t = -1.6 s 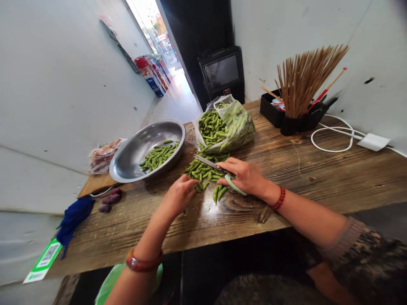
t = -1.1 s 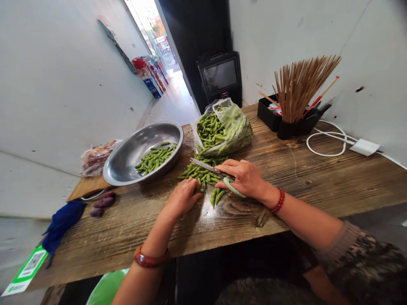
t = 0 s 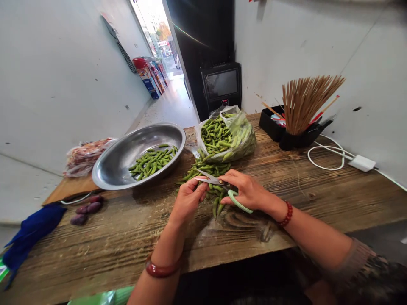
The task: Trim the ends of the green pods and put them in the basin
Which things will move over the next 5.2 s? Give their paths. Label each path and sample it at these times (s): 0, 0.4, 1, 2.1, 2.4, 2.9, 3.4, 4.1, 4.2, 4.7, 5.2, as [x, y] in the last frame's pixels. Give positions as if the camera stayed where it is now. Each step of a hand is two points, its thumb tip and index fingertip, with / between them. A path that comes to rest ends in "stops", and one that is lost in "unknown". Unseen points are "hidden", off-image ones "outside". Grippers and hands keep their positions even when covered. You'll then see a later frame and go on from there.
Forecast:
scissors with pale green handles: [223, 186] [224, 189] [224, 189] [228, 180] [227, 180] [225, 182] [225, 186] stops
left hand: [209, 183]/[211, 182] [212, 187]/[212, 193] [212, 190]/[214, 193] [206, 183]/[206, 182] [200, 186]/[201, 172] [198, 176]/[198, 175] [202, 179]/[197, 176] [209, 182]/[210, 181] [209, 183]/[210, 181] [214, 187]/[214, 184] [214, 187]/[215, 189]
right hand: [222, 203]/[218, 183] [224, 205]/[218, 184] [225, 200]/[221, 189] [223, 193]/[221, 179] [223, 192]/[221, 179] [222, 195]/[221, 180] [222, 202]/[219, 181] [222, 203]/[218, 183] [222, 205]/[218, 183] [223, 203]/[219, 186] [223, 201]/[220, 187]

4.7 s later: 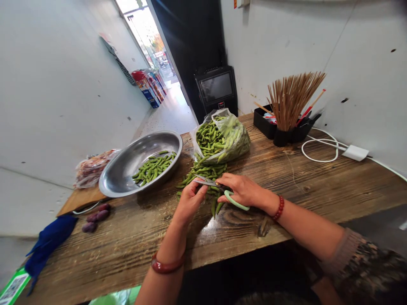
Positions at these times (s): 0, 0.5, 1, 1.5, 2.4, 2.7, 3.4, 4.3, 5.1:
scissors with pale green handles: [221, 188] [221, 188] [222, 183] [221, 185] [221, 187] [223, 179] [221, 181] [222, 185] [221, 187]
green bean pod: [198, 187] [200, 187] [197, 183] [197, 182] [198, 186] [185, 188] hidden hidden hidden
left hand: [210, 187]/[210, 184] [210, 187]/[212, 189] [204, 185]/[201, 181] [203, 184]/[200, 181] [205, 184]/[205, 185] [189, 178]/[191, 181] [207, 189]/[213, 182] [205, 183]/[208, 183] [205, 184]/[208, 187]
right hand: [220, 202]/[216, 187] [221, 200]/[217, 187] [219, 195]/[218, 183] [219, 201]/[216, 183] [219, 199]/[216, 185] [220, 191]/[218, 179] [219, 193]/[217, 180] [220, 200]/[215, 181] [220, 199]/[216, 184]

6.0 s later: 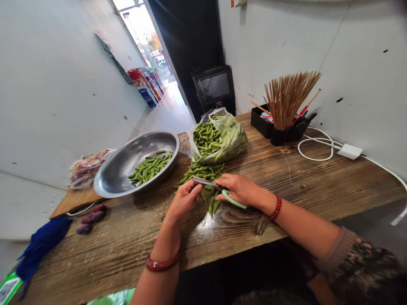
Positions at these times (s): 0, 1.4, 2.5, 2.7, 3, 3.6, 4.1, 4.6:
scissors with pale green handles: [219, 187] [219, 186] [223, 172] [222, 173] [222, 178] [220, 183] stops
green bean pod: hidden hidden [195, 160] [193, 166] [189, 178] [194, 182] stops
left hand: [204, 186]/[206, 187] [201, 182]/[198, 181] [204, 160]/[201, 160] [205, 164]/[201, 167] [200, 175]/[198, 174] [205, 178]/[206, 178] stops
right hand: [218, 199]/[216, 188] [213, 202]/[213, 185] [216, 183]/[217, 172] [215, 183]/[216, 172] [215, 190]/[215, 176] [215, 199]/[213, 182] stops

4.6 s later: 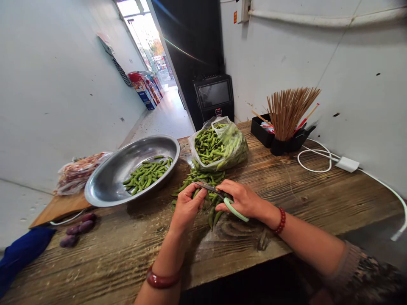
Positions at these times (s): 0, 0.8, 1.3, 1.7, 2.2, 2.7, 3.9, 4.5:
green bean pod: [196, 193] [188, 190] [196, 187] [181, 194] hidden hidden hidden hidden
left hand: [207, 189]/[207, 189] [199, 185]/[195, 185] [203, 186]/[199, 187] [184, 185]/[183, 183] [196, 197]/[192, 201] [203, 195]/[200, 196] [205, 190]/[205, 188] [209, 193]/[207, 191]
right hand: [216, 211]/[215, 193] [216, 211]/[215, 190] [216, 206]/[216, 189] [218, 201]/[218, 187] [218, 200]/[218, 185] [217, 201]/[217, 186] [218, 211]/[215, 192] [218, 210]/[216, 194]

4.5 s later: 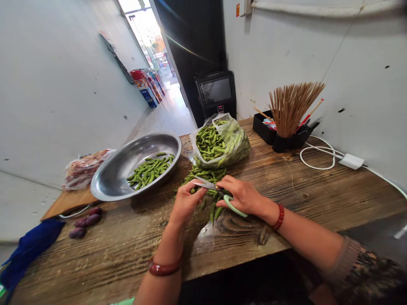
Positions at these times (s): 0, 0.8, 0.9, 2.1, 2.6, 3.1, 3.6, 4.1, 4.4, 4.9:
left hand: [209, 189]/[208, 187] [207, 187]/[204, 186] [204, 185]/[201, 185] [197, 181]/[195, 183] [202, 186]/[204, 184] [201, 182]/[201, 183] [207, 186]/[206, 185] [208, 188]/[210, 186] [207, 188]/[208, 187] [198, 182]/[196, 183]
right hand: [218, 206]/[216, 190] [219, 204]/[218, 192] [219, 202]/[218, 190] [218, 200]/[218, 187] [218, 197]/[217, 183] [218, 198]/[217, 184] [218, 205]/[216, 187] [219, 205]/[216, 189] [219, 203]/[217, 190] [218, 200]/[217, 183]

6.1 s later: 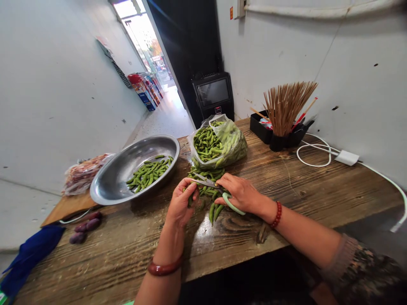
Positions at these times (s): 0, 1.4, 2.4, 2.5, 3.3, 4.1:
scissors with pale green handles: [219, 189] [222, 181] [220, 189] stops
left hand: [198, 184]/[196, 185] [204, 184]/[201, 185] [208, 188]/[208, 185] [207, 187]/[208, 184] [199, 184]/[197, 184] [201, 185]/[199, 185]
right hand: [216, 203]/[217, 188] [218, 192]/[218, 178] [218, 203]/[216, 188] stops

